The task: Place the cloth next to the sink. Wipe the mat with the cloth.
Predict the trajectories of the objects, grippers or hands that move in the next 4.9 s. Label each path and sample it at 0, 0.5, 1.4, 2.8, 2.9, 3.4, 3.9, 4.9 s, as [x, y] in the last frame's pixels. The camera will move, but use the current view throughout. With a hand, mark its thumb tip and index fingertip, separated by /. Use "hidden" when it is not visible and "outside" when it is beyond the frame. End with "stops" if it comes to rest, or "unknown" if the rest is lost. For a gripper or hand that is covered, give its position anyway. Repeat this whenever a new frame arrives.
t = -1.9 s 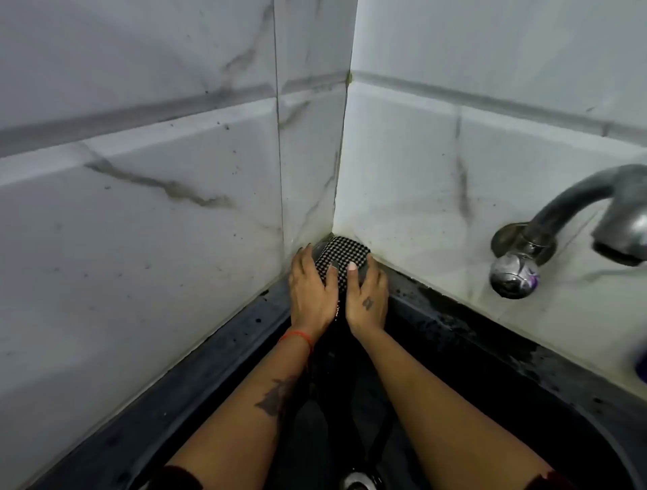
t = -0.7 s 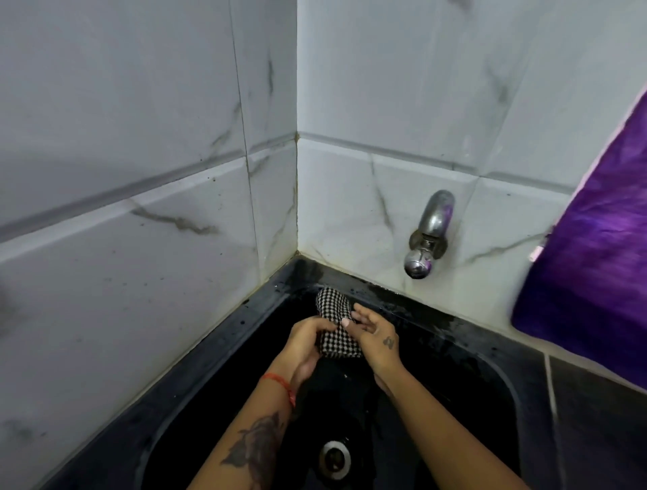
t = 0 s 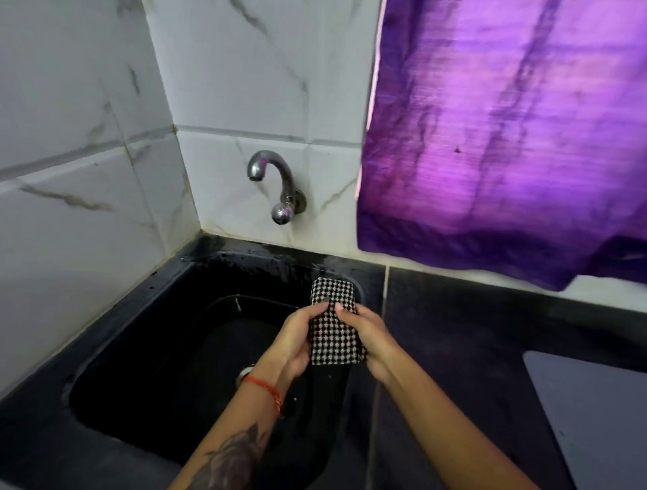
black-and-white checkered cloth: [335, 321] [533, 435] outside outside outside outside outside outside
left hand: [329, 308]/[342, 312] [534, 410]/[530, 406] outside [563, 417]/[511, 375] stops
right hand: [333, 308]/[329, 306] [537, 420]/[531, 391] outside outside outside outside outside outside

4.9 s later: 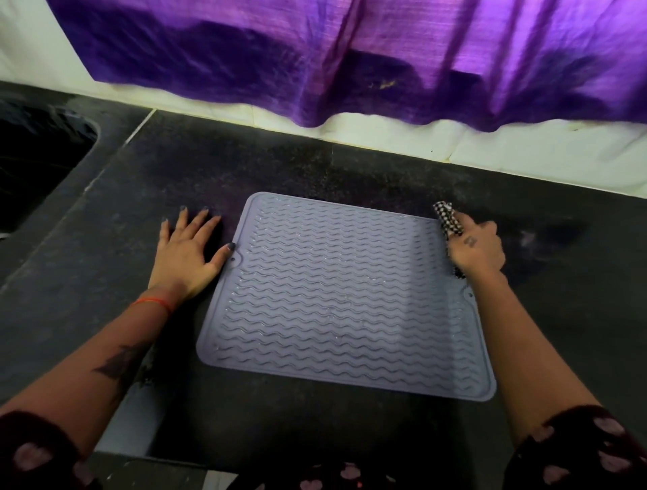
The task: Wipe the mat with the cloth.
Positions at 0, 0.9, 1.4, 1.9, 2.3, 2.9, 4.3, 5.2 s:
black-and-white checkered cloth: [449, 224] [395, 229] [393, 230] [393, 224] [352, 224] [314, 224] [297, 196] [260, 192]
right hand: [451, 229]/[453, 213] [393, 229]/[397, 213] [388, 231]/[397, 213] [385, 224]/[398, 208] [333, 238]/[352, 212] [307, 229]/[321, 208] [293, 200]/[301, 187] [281, 209]/[265, 188]

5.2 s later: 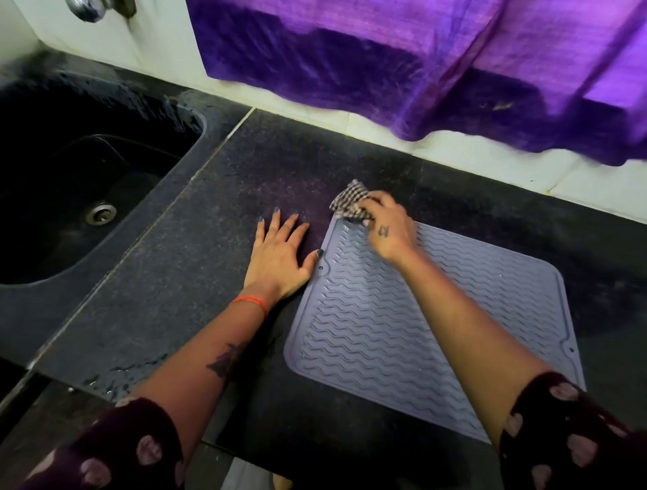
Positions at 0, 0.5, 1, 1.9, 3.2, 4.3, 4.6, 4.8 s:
black-and-white checkered cloth: [351, 203] [342, 216] [342, 224] [338, 265] [333, 261] [336, 269] [352, 277] [334, 271]
left hand: [317, 249]/[304, 220] [317, 249]/[305, 218] [313, 249]/[304, 217] [306, 244]/[307, 220] [308, 242]/[306, 220] [318, 248]/[304, 219] stops
right hand: [370, 224]/[356, 199] [355, 230]/[349, 205] [358, 239]/[339, 215] [363, 273]/[333, 255] [342, 267]/[329, 242] [329, 280]/[351, 258] [350, 264]/[349, 249] [321, 286]/[341, 253]

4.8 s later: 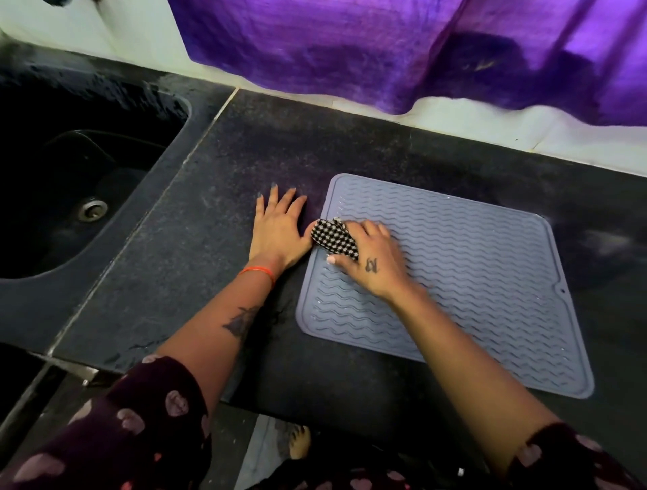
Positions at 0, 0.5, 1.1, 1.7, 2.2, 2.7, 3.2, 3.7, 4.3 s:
black-and-white checkered cloth: [336, 238] [338, 243] [331, 252] [336, 248] [341, 297] [331, 256] [324, 253] [330, 253] [332, 291]
right hand: [325, 253]/[341, 221] [331, 252]/[343, 223] [329, 262]/[332, 231] [331, 257]/[336, 231] [336, 308]/[326, 277] [328, 271]/[342, 237] [332, 259]/[329, 231] [329, 266]/[332, 233] [329, 300]/[314, 281]

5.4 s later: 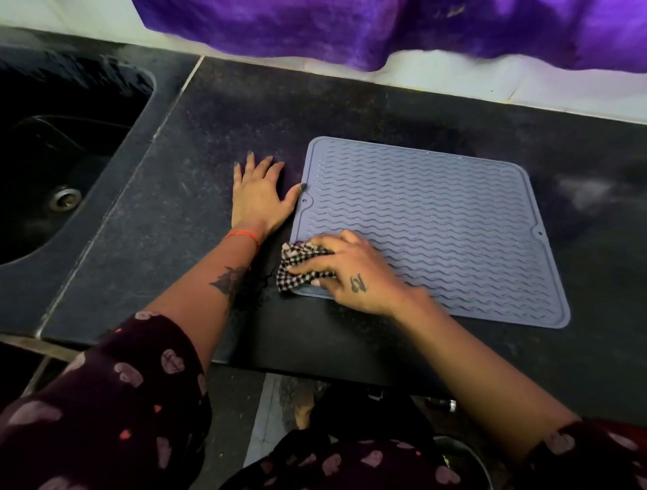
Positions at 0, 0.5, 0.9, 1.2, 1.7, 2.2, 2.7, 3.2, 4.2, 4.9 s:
black-and-white checkered cloth: [303, 266] [302, 256] [339, 280] [343, 230] [342, 274] [307, 268] [346, 230] [348, 282] [367, 241] [337, 221]
left hand: [299, 182]/[278, 160] [300, 182]/[279, 160] [300, 182]/[279, 161] [300, 181]/[279, 160] [300, 182]/[279, 160] [300, 182]/[278, 162] [300, 182]/[277, 161] [299, 185]/[276, 164] [319, 186]/[315, 161] [308, 176]/[304, 159]
right hand: [312, 278]/[285, 263] [308, 269]/[286, 256] [348, 284]/[325, 280] [323, 232]/[328, 207] [340, 289]/[325, 266] [313, 275]/[306, 245] [351, 238]/[342, 193] [359, 279]/[331, 255] [381, 242]/[366, 207] [351, 215]/[335, 190]

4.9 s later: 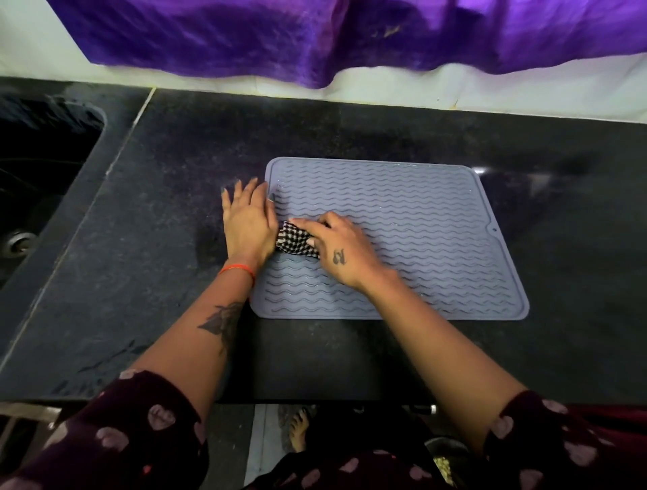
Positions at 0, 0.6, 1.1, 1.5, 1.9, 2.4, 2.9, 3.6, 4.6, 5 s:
black-and-white checkered cloth: [298, 239] [337, 244] [317, 231] [367, 241] [344, 249] [376, 248] [338, 268] [412, 254] [362, 248] [414, 241]
left hand: [266, 198]/[262, 182] [277, 198]/[261, 186] [276, 197]/[262, 185] [275, 199]/[259, 186] [283, 202]/[263, 187] [295, 208]/[274, 185] [285, 207]/[268, 189] [295, 213]/[292, 199] [332, 212]/[321, 189] [331, 212]/[321, 191]
right hand: [311, 232]/[293, 209] [335, 260]/[340, 220] [323, 241]/[324, 202] [373, 244]/[372, 212] [342, 261]/[346, 225] [377, 250]/[391, 216] [342, 274]/[346, 238] [415, 261]/[426, 230] [368, 263]/[358, 233] [430, 254]/[419, 220]

